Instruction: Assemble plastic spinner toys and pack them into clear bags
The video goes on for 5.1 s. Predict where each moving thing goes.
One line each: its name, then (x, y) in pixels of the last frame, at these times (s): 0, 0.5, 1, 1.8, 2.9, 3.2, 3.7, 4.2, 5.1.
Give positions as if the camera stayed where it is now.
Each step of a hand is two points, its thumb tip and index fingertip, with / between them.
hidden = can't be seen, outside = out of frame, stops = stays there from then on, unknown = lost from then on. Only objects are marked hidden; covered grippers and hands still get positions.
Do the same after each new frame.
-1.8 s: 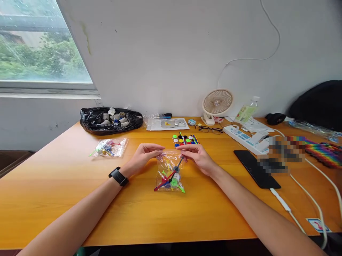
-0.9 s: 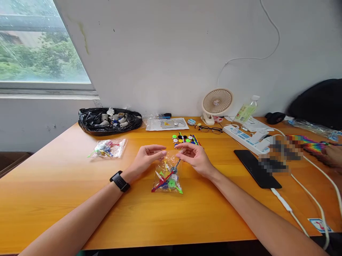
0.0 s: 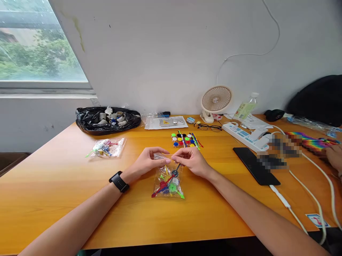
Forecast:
clear bag of colorful spinners: (168, 180) (168, 178) (169, 171) (168, 169) (168, 179) (164, 178) (147, 156) (128, 157) (99, 158)
left hand: (172, 161)/(171, 156) (168, 157)/(169, 155) (163, 151)/(164, 151) (163, 153)/(163, 152) (169, 160)/(171, 158) (168, 161)/(164, 162) (148, 143)/(147, 144) unknown
right hand: (172, 159)/(172, 160) (173, 157)/(174, 159) (179, 152)/(175, 150) (177, 153)/(174, 150) (173, 160)/(176, 166) (173, 161)/(176, 165) (174, 153)/(173, 158) (172, 156)/(173, 164) (184, 150)/(186, 151)

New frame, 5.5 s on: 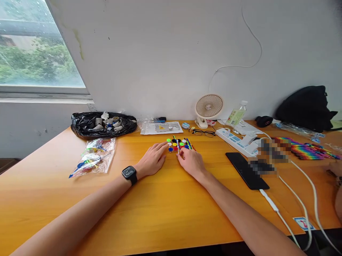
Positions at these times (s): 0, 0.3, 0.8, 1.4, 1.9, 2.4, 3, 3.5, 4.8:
white spinner arrow: (178, 146) (179, 146) (179, 145) (181, 143) (181, 141) (168, 147) (164, 155) (163, 161) (166, 167)
white round spinner base: (170, 144) (169, 147) (166, 150) (163, 155) (161, 158) (162, 160) (163, 163) (163, 163) (165, 170)
left hand: (165, 156)/(172, 146) (170, 151)/(174, 147) (168, 149)/(169, 149) (171, 156)/(176, 150) (166, 162)/(169, 153) (163, 162)/(163, 156) (160, 155)/(158, 154) (163, 161)/(164, 162) (166, 176)/(167, 175)
right hand: (179, 154)/(180, 156) (180, 154)/(180, 155) (178, 151)/(180, 154) (181, 145)/(184, 148) (181, 145)/(183, 144) (174, 151)/(175, 151) (169, 157)/(172, 158) (168, 161)/(168, 162) (164, 169)/(169, 170)

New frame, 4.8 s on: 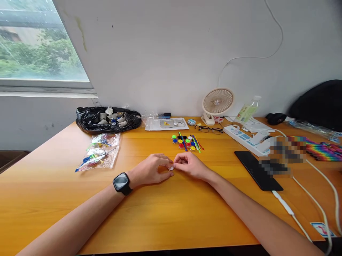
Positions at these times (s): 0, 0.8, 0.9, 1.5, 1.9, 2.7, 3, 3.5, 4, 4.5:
left hand: (173, 174)/(174, 173) (165, 158)/(167, 144) (161, 152)/(163, 142) (159, 148)/(157, 156) (158, 145)/(153, 156) (152, 144)/(157, 152) (151, 147)/(156, 143) (152, 148)/(158, 148) (155, 150)/(160, 151) (156, 151)/(160, 153)
right hand: (170, 166)/(175, 168) (187, 147)/(184, 158) (190, 145)/(187, 156) (188, 148)/(189, 154) (187, 152)/(189, 156) (187, 152)/(188, 155) (188, 153)/(188, 153) stops

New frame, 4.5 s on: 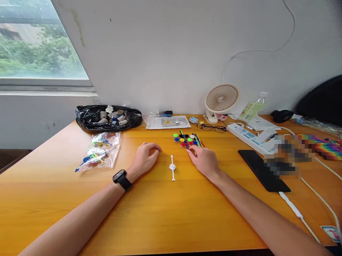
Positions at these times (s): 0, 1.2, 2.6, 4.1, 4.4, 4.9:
white spinner arrow: (173, 167) (173, 167) (173, 167) (176, 171) (189, 173) (196, 182)
white round spinner base: (173, 167) (173, 167) (173, 167) (175, 169) (188, 173) hidden
blue spinner arrow: (186, 142) (187, 142) (184, 155) (187, 144) (192, 141) (179, 153)
left hand: (157, 150)/(161, 152) (157, 150)/(162, 152) (175, 161)/(178, 161) (177, 170)/(178, 168) (183, 188)/(188, 165) (178, 187)/(179, 189)
right hand: (189, 150)/(190, 151) (192, 146)/(192, 148) (177, 159)/(172, 158) (190, 146)/(187, 146) (196, 143)/(193, 143) (184, 157)/(183, 161)

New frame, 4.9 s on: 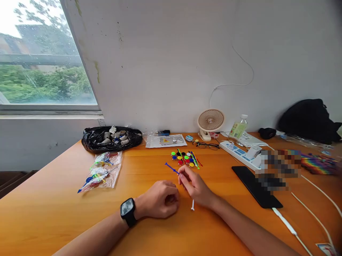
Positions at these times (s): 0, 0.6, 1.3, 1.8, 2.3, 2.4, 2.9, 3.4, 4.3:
white spinner arrow: (191, 198) (207, 190) (225, 181) stops
blue spinner arrow: (175, 171) (202, 166) (182, 161) (182, 161) (180, 165) (179, 168) (179, 177) (172, 179) (172, 182)
blue round spinner base: (174, 157) (174, 157) (174, 157) (174, 157) (171, 163) (169, 169) (170, 183) stops
left hand: (176, 206)/(177, 207) (166, 188)/(165, 190) (166, 178)/(169, 172) (166, 178)/(169, 172) (165, 177)/(166, 162) (166, 177)/(167, 163) (169, 187)/(173, 175) (172, 184)/(172, 173) (168, 188)/(172, 186)
right hand: (180, 175)/(180, 178) (205, 169)/(203, 170) (188, 164)/(186, 166) (188, 164)/(186, 166) (186, 167)/(186, 170) (185, 168)/(186, 171) (185, 172)/(188, 176) (180, 175)/(180, 179) (179, 182)/(177, 184)

